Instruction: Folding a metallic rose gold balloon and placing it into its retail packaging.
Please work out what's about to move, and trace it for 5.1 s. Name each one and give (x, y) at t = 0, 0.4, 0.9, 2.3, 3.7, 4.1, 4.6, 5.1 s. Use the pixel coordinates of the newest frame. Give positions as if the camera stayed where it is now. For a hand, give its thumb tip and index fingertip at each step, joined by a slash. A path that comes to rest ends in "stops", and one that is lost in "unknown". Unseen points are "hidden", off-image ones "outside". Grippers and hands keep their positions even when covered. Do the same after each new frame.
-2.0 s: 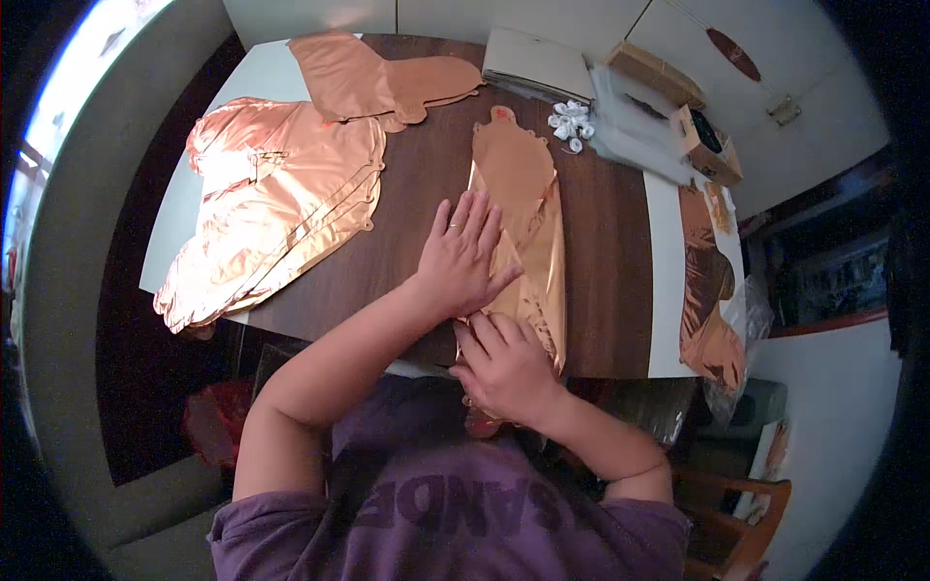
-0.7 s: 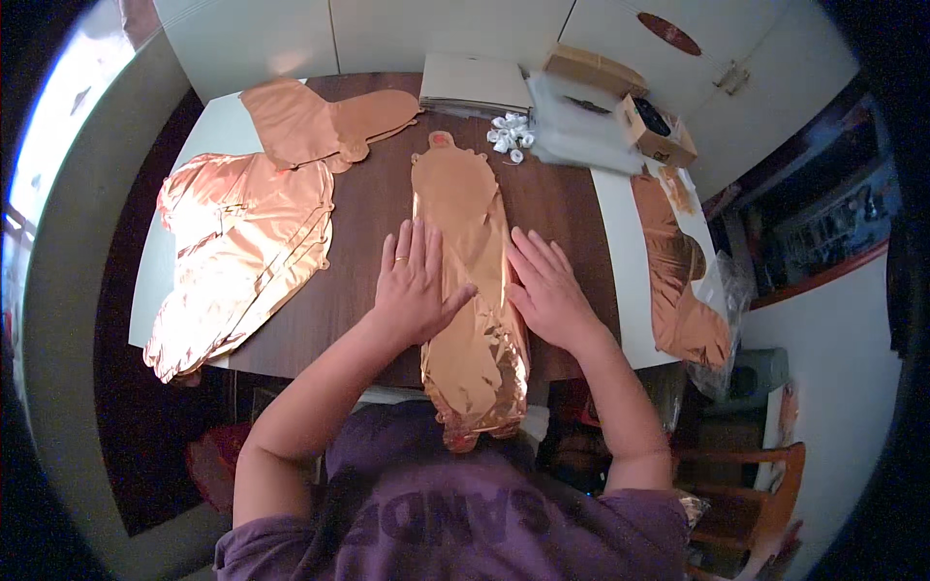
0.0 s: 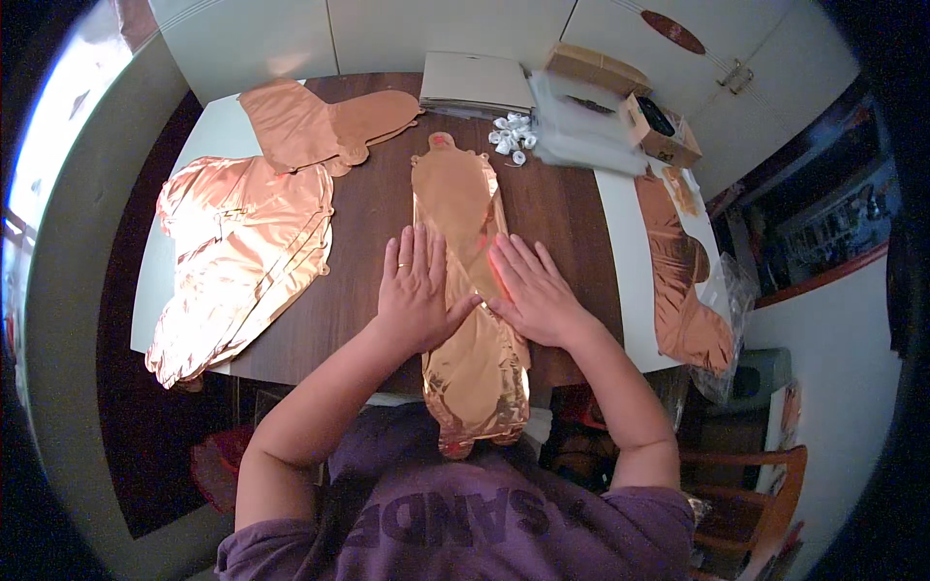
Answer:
long folded rose gold foil balloon: (468, 288) (468, 286) (464, 297) (461, 280) (466, 262) stops
FALL printed packaging card: (478, 78) (478, 78) (478, 78) (478, 78) (469, 76) (465, 40) (476, 255) (477, 264)
left hand: (475, 296)/(434, 232) (475, 295)/(435, 233) (509, 258)/(504, 226) (468, 288)/(431, 226) (477, 301)/(440, 237) (479, 301)/(442, 239) (429, 307)/(425, 251) (423, 305)/(429, 266)
right hand: (487, 302)/(497, 245) (480, 334)/(490, 270) (474, 339)/(486, 277) (479, 295)/(493, 239) (478, 110)/(483, 111) (507, 63)/(515, 65) (526, 295)/(517, 309) (492, 401)/(497, 333)

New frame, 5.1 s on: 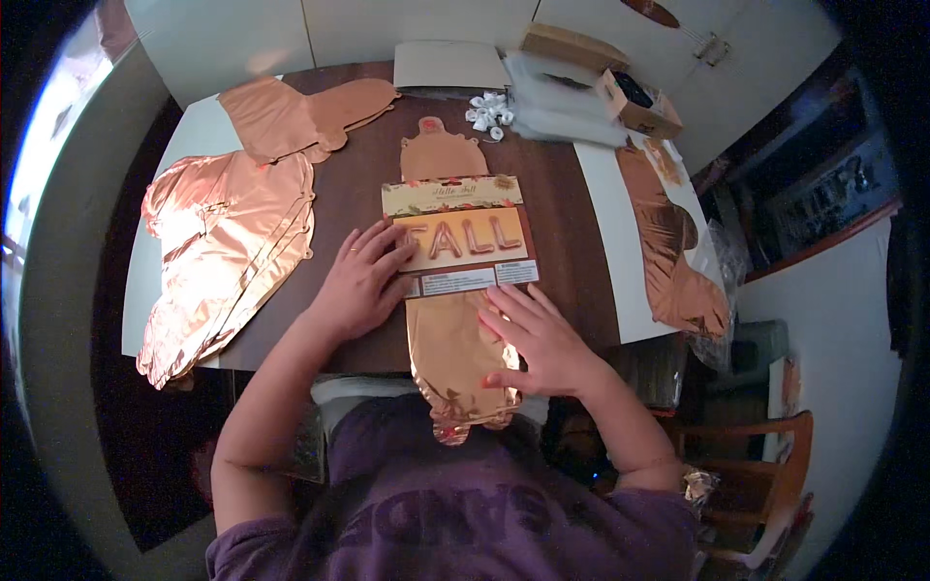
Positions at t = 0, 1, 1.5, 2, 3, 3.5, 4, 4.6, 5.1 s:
long folded rose gold foil balloon: (459, 308) (462, 346) (466, 356) (444, 283) (443, 269) (429, 187) (429, 187) (430, 181) (442, 248)
FALL printed packaging card: (459, 235) (461, 272) (457, 279) (440, 278) (448, 277) (472, 281) (449, 302) (445, 292) (450, 291)
left hand: (408, 284)/(412, 245) (396, 328)/(424, 298) (404, 375)/(425, 327) (411, 340)/(385, 284) (453, 393)/(472, 322) (445, 425)/(460, 407) (442, 334)/(453, 289) (440, 330)/(456, 274) (412, 313)/(406, 265)
right hand: (486, 378)/(486, 307) (510, 368)/(504, 352) (516, 367)/(509, 351) (492, 320)/(519, 253) (504, 231)/(510, 229) (562, 229)/(556, 225) (492, 230)/(508, 213) (478, 217)/(483, 214) (503, 279)/(500, 270)

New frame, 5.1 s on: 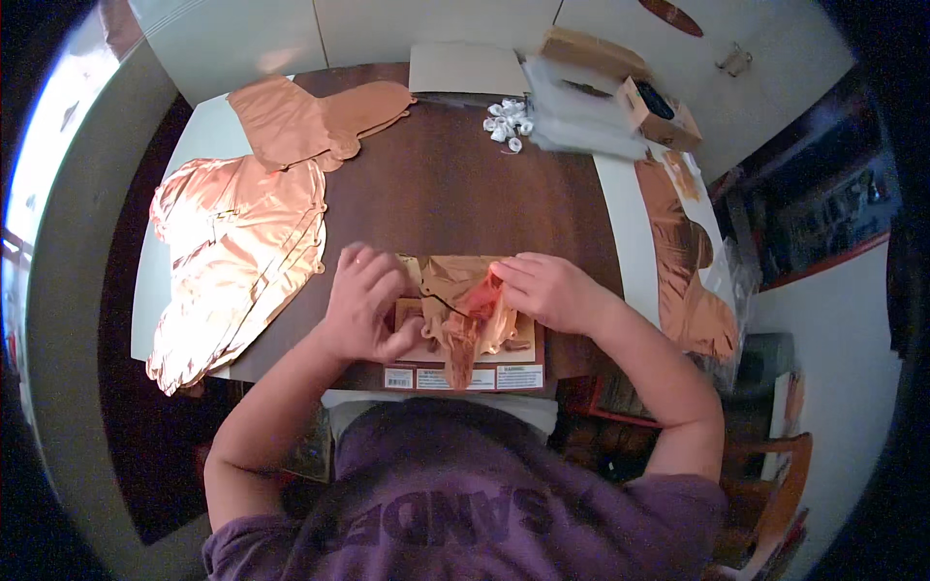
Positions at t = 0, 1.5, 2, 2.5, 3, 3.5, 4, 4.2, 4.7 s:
long folded rose gold foil balloon: (462, 302) (518, 341) (502, 334) (495, 316) (511, 319) (510, 332) (492, 338) stops
FALL printed packaging card: (465, 322) (503, 331) (490, 333) (489, 335) (489, 334) (480, 341) stops
left hand: (425, 333)/(420, 284) (498, 359)/(479, 288) (475, 354)/(477, 286) (466, 325)/(474, 269) (476, 330)/(485, 270) (468, 342)/(483, 280) stops
right hand: (517, 299)/(514, 290) (521, 371)/(507, 375) (476, 359)/(505, 298) (463, 367)/(512, 306) (472, 368)/(522, 313) (550, 362)/(549, 364) (534, 353)/(534, 369) (535, 355)/(535, 363) (541, 359)/(543, 360)

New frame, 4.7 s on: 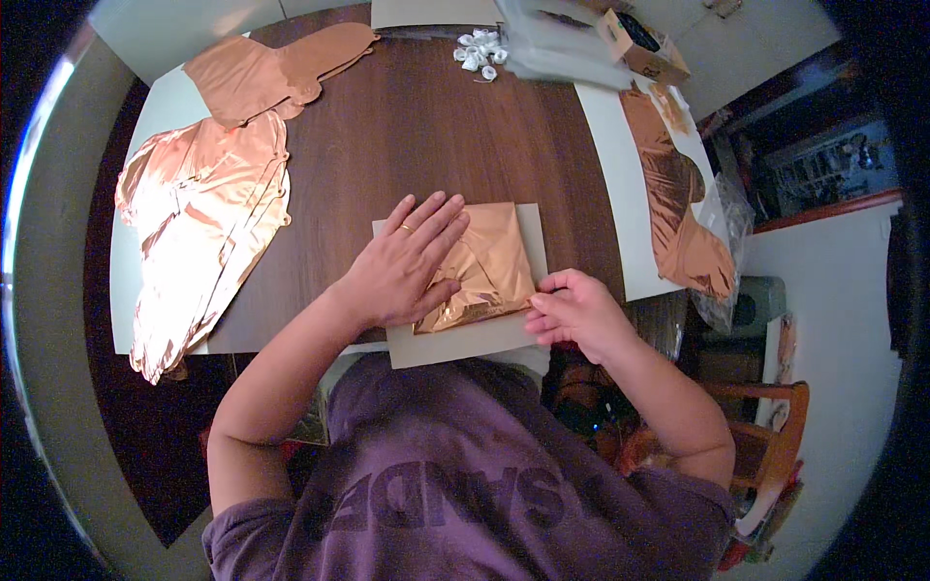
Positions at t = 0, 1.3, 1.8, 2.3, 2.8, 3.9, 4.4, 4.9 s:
long folded rose gold foil balloon: (469, 267) (462, 263) (461, 259) (462, 258) (462, 259) (477, 295) (473, 301) (476, 285)
FALL printed packaging card: (465, 285) (462, 282) (461, 279) (460, 280) (459, 280) (477, 311) (478, 309) (479, 297)
left hand: (455, 282)/(465, 213) (407, 273)/(385, 220) (405, 269)/(382, 211) (385, 245)/(394, 195) (417, 257)/(428, 202) (450, 316)/(441, 249) (453, 248)/(449, 239) (456, 232)/(434, 213)
right hand: (531, 296)/(532, 297) (522, 307)/(535, 286) (425, 370)/(416, 308) (420, 366)/(412, 306) (412, 363)/(407, 306) (488, 349)/(490, 334) (492, 347)/(496, 326) (484, 334)/(486, 318)

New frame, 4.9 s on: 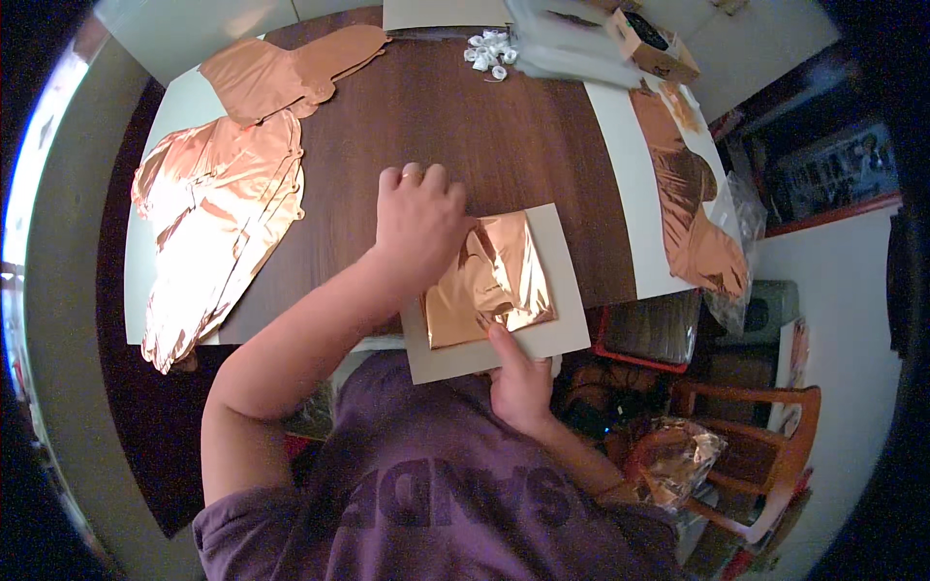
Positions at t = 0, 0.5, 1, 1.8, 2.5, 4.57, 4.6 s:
long folded rose gold foil balloon: (487, 280) (476, 269) (467, 267) (453, 275) (467, 273) (451, 251) (450, 252)
FALL printed packaging card: (490, 293) (479, 286) (472, 284) (468, 289) (470, 293) (454, 247) (453, 247)
left hand: (467, 228)/(445, 209) (489, 302)/(458, 227) (471, 298)/(456, 229) (433, 309)/(415, 230) (443, 346)/(448, 238) (449, 309)/(437, 221) (446, 304)/(432, 216)
right hand: (495, 330)/(497, 315) (497, 345)/(487, 344) (447, 269)/(465, 213) (456, 276)/(480, 210) (558, 333)/(559, 333) (460, 255)/(462, 190) (460, 255)/(461, 189)

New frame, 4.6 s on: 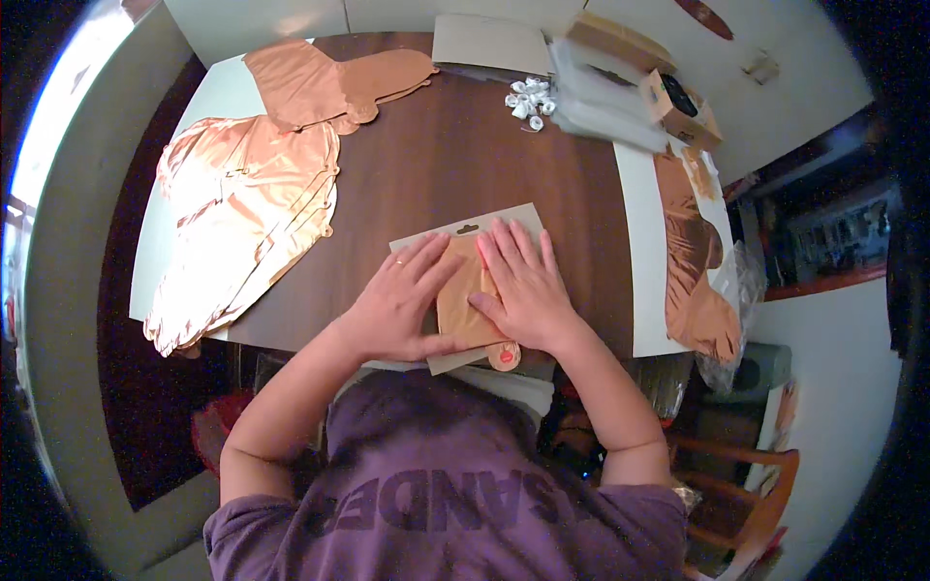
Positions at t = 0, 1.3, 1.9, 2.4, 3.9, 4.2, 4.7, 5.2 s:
long folded rose gold foil balloon: (468, 290) (464, 292) (471, 302) (471, 298) (489, 292) (490, 291) (496, 284) (487, 306)
small white ribbon roll: (535, 123) (535, 123) (535, 123) (535, 123) (525, 381) (457, 299) hidden hidden
left hand: (457, 339)/(457, 255) (476, 327)/(454, 240) (466, 340)/(467, 250) (453, 353)/(450, 256) (434, 312)/(464, 279) (445, 300)/(465, 261) (439, 308)/(471, 278) (446, 379)/(481, 301)
right hand: (476, 295)/(487, 232) (477, 285)/(487, 227) (487, 297)/(500, 240) (485, 294)/(500, 236) (541, 371)/(546, 362) (496, 376)/(497, 323) (498, 296)/(521, 269) (561, 290)/(569, 246)

